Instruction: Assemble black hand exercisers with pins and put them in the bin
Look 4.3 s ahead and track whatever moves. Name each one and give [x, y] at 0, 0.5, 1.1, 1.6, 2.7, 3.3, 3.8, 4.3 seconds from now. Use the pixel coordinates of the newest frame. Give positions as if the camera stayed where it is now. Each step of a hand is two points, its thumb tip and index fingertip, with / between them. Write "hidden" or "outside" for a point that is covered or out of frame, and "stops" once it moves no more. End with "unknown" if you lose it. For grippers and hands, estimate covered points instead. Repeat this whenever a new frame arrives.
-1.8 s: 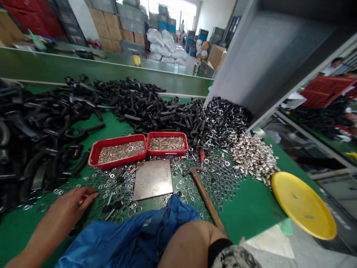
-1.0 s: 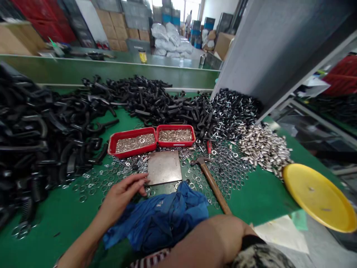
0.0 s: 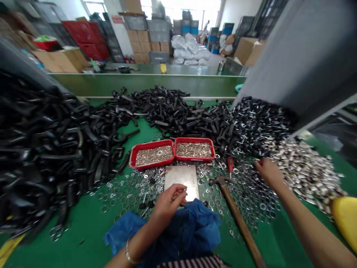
black plastic exerciser handle: hidden hidden hidden [107, 175] [177, 219] [160, 198] [170, 195] [170, 202]
silver metal spring: [258, 162] [187, 187] [181, 183] [184, 183] [182, 196] [161, 179] [164, 180] [168, 186]
bolt with black knob: hidden [185, 192] [176, 191] [176, 190] hidden hidden [174, 187] [177, 193]
left hand: [186, 193]/[186, 189] [186, 185]/[185, 184] [168, 194]/[173, 187] [106, 176]/[113, 172] [184, 208]/[187, 212] [169, 179]/[169, 184] [170, 181]/[173, 180] [173, 188]/[177, 188]
right hand: [255, 160]/[258, 164] [188, 187]/[188, 189] [181, 188]/[182, 181] [181, 186]/[184, 181] [182, 195]/[181, 194] [214, 199]/[216, 201] [177, 184]/[174, 188] [175, 197]/[178, 196]

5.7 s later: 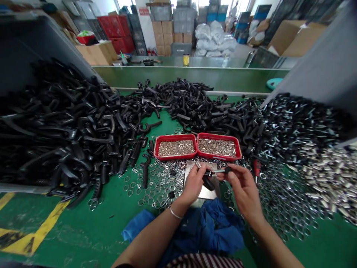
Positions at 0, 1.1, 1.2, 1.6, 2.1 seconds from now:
bolt with black knob: [224, 171] [211, 176] stops
right hand: [230, 175]/[230, 167] [213, 171]/[212, 187] [215, 172]/[211, 190] [213, 175]/[212, 189] [212, 177]/[211, 189]

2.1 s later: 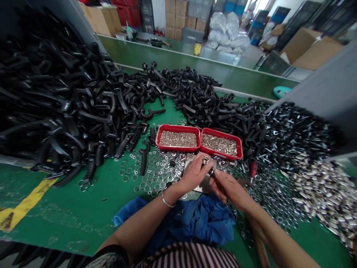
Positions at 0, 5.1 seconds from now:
black plastic exerciser handle: [207, 176] [211, 189]
silver metal spring: [206, 161] [228, 190]
bolt with black knob: [212, 173] [219, 199]
left hand: [213, 162]/[213, 163] [200, 227]/[196, 220]

